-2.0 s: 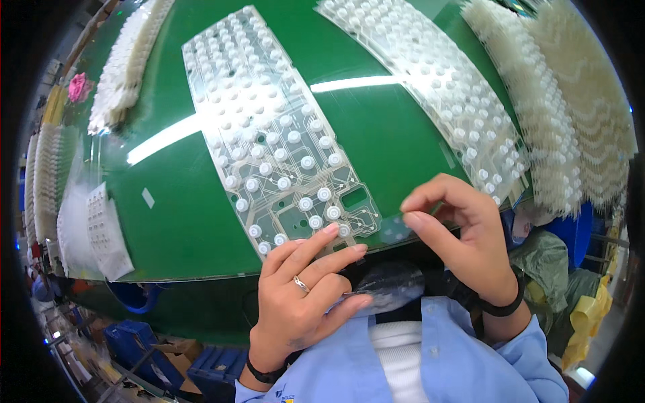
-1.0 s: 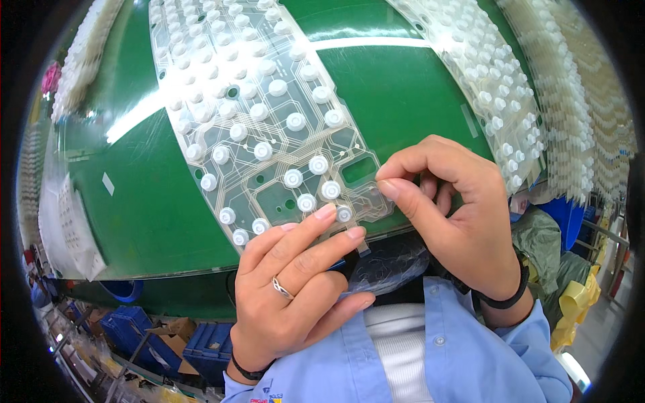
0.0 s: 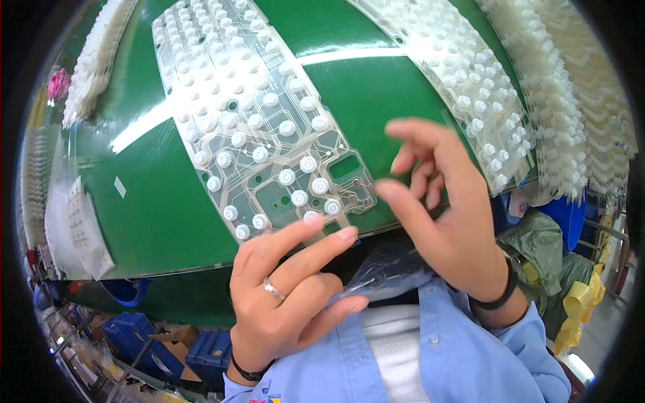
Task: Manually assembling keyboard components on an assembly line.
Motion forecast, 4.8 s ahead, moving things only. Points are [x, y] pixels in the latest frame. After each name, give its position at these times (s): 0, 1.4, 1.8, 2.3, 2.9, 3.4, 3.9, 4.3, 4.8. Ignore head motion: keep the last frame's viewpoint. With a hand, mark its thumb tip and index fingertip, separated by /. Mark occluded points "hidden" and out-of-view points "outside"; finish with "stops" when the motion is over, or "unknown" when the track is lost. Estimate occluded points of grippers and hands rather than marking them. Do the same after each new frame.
clear keyboard membrane with white domes: [254, 119] [254, 119] [254, 119] [254, 119] [254, 119] [283, 111] [465, 64] [460, 44] [410, 91]
clear keyboard membrane with white domes: [459, 73] [459, 73] [459, 73] [459, 73] [459, 73] [459, 73] [459, 73] [444, 52] [394, 95]
clear sticker backing sheet: [388, 272] [380, 277] [380, 284] [379, 285] [378, 286] [365, 296] [394, 312] [425, 291] [455, 260]
small clear sticker strip: hidden [367, 181] [353, 167] [354, 166] [354, 166] hidden hidden hidden hidden
left hand: [358, 293]/[322, 290] [338, 297]/[310, 303] [340, 299]/[308, 308] unknown
right hand: [384, 200]/[391, 138] [391, 174]/[389, 166] [381, 166]/[379, 162] [381, 162]/[380, 159] [378, 163]/[373, 156] [412, 250]/[408, 268] [525, 169]/[534, 115] [513, 157]/[528, 110] [477, 179]/[488, 134]

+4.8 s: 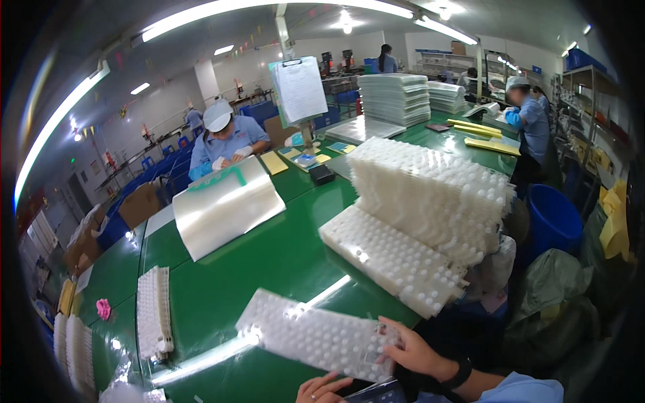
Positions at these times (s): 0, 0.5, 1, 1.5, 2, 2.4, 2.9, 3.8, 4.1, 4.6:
clear keyboard membrane with white domes: [317, 335] [325, 360] [385, 245] [373, 264] [373, 264] [373, 264] hidden hidden hidden hidden
clear keyboard membrane with white domes: [319, 337] [327, 360] [387, 245] hidden hidden hidden hidden hidden hidden hidden
clear sticker backing sheet: [375, 393] outside outside outside [173, 315] [200, 345] outside outside outside outside
stack of keyboard membranes: [154, 312] [154, 312] [154, 312] [154, 312] [158, 307] [171, 329] [187, 358] stops
clear keyboard membrane with white domes: hidden hidden hidden hidden hidden hidden hidden [218, 331] [232, 341] [290, 336]
clear keyboard membrane with white domes: hidden hidden hidden hidden hidden hidden hidden hidden [252, 361] [234, 353]
left hand: [343, 402]/[341, 402] outside outside outside [152, 320]/[159, 326] [183, 351]/[183, 346] outside outside outside outside
right hand: [386, 346]/[382, 318] [390, 369]/[386, 350] [454, 281]/[451, 270] [473, 278]/[490, 249] [304, 382]/[289, 368] [302, 384]/[289, 371] outside/[194, 396] [250, 384]/[231, 380] [257, 374]/[248, 369] [315, 389]/[293, 382]

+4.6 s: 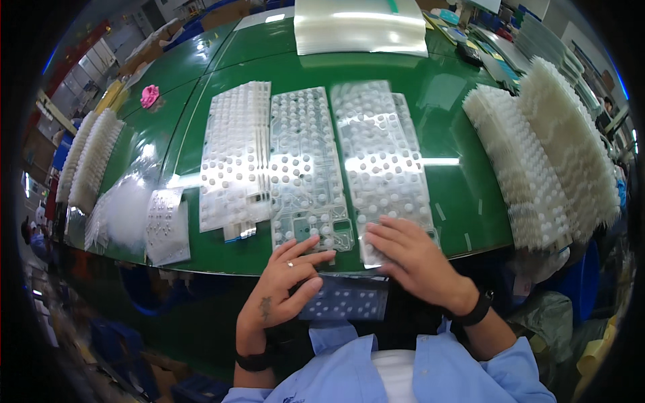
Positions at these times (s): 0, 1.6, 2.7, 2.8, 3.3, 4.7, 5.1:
clear sticker backing sheet: [345, 298] [419, 310] [446, 306] [451, 303] [446, 291] [444, 295] [448, 291]
clear keyboard membrane with white domes: [391, 176] [432, 187] stops
clear keyboard membrane with white domes: [371, 161] [362, 174] stops
left hand: [319, 286]/[311, 291] [413, 318]/[406, 298] [432, 323]/[417, 310] [433, 318]/[421, 306] [430, 302]/[417, 292] [430, 306]/[415, 296] [436, 303]/[415, 290]
right hand: [390, 254]/[374, 232] [437, 311]/[436, 288] [464, 302]/[462, 289] [469, 299]/[472, 287] [480, 230]/[480, 228] [474, 233]/[474, 228] [477, 256]/[486, 229]

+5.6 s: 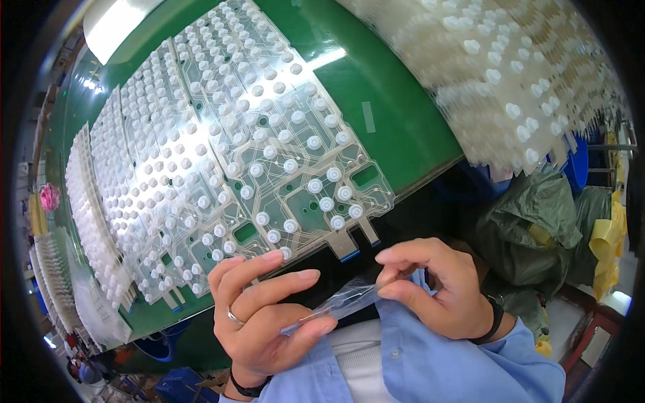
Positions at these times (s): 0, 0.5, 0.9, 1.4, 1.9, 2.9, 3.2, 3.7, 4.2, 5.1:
clear sticker backing sheet: [343, 302] [369, 289] [378, 262] [379, 263] [380, 263] [365, 292] [307, 303] [303, 312] [309, 303] hidden
clear keyboard membrane with white domes: [277, 121] [277, 121] [277, 121] [277, 121] [277, 121] [277, 121] [292, 110] [301, 85] stops
clear keyboard membrane with white domes: [173, 166] [173, 166] [173, 166] [173, 166] [173, 166] [173, 166] [182, 168] [215, 168] stops
small clear sticker patch: hidden [416, 240] [377, 200] [378, 204] [377, 202] [375, 201] hidden hidden hidden hidden
small clear sticker strip: hidden hidden hidden hidden hidden hidden hidden hidden [300, 227] [279, 212]
left hand: [332, 313]/[299, 317] [355, 308]/[322, 306] [367, 284]/[340, 284] [368, 286]/[341, 284] [365, 286]/[339, 285] [352, 313]/[319, 309] [287, 320]/[260, 317] [305, 323]/[279, 324] [292, 316]/[265, 313] unknown
right hand: [383, 294]/[380, 266] [433, 242]/[434, 232] [400, 192]/[392, 183] [400, 196]/[391, 190] [398, 196]/[387, 186] [403, 173]/[394, 138] [396, 207]/[373, 169] [325, 315]/[312, 308] [314, 219]/[311, 212] [298, 208]/[295, 206]

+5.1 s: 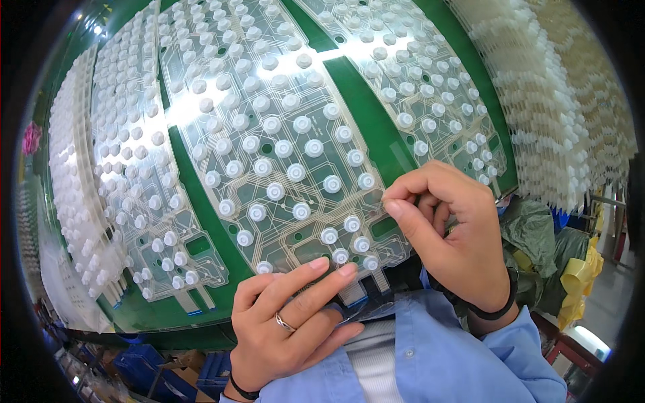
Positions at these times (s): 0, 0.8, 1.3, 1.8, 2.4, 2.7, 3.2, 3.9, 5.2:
clear sticker backing sheet: hidden [375, 313] [368, 342] [394, 302] [391, 297] [393, 297] [387, 299] [392, 310] [356, 305]
clear keyboard membrane with white domes: [408, 76] [408, 76] [408, 76] [408, 76] [408, 76] [408, 76] [408, 76] [408, 76] [376, 57]
clear keyboard membrane with white domes: [267, 126] [267, 126] [267, 126] [267, 126] [267, 126] [267, 126] [267, 126] [267, 126] [372, 55]
clear keyboard membrane with white domes: [136, 156] [136, 156] [136, 156] [136, 156] [136, 156] [136, 156] [136, 156] [136, 156] [190, 127]
small clear sticker patch: hidden hidden hidden [447, 305] [390, 248] [389, 247] [386, 245] [389, 247] hidden
right hand: [397, 204]/[396, 202] [393, 220]/[400, 169] [396, 343]/[394, 332] [452, 294]/[452, 295] [407, 233]/[404, 229] [409, 231]/[404, 227] [412, 240]/[403, 225] [471, 223]/[485, 175] [469, 218]/[477, 185]

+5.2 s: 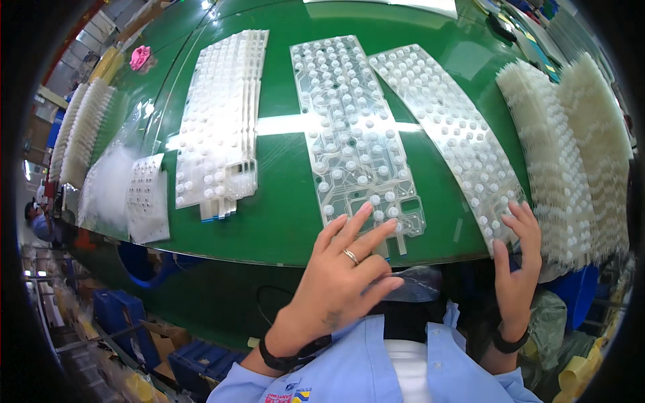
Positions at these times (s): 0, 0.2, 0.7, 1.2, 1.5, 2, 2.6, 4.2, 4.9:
clear sticker backing sheet: [411, 285] [402, 314] [396, 320] [398, 285] [400, 297] [395, 298] [398, 298] [417, 293] [417, 293]
clear keyboard membrane with white domes: [351, 136] [351, 148] [351, 148] [349, 148] [346, 165] stops
small clear sticker strip: hidden hidden hidden [437, 241] [414, 225] [407, 218] [408, 219] hidden hidden
left hand: [391, 286]/[378, 277] [403, 314]/[393, 300] [401, 324]/[384, 313] [374, 287]/[349, 279] [375, 304]/[351, 298] [379, 308]/[345, 303] [379, 308]/[344, 304] [403, 309]/[382, 300] [402, 310]/[379, 299]
right hand: [493, 249]/[501, 225] [423, 312]/[424, 287] [407, 318]/[411, 305] [451, 239]/[451, 235] [428, 222]/[429, 218] [424, 220]/[423, 218] [422, 222]/[423, 217] [441, 248]/[441, 244] [437, 245]/[435, 242]

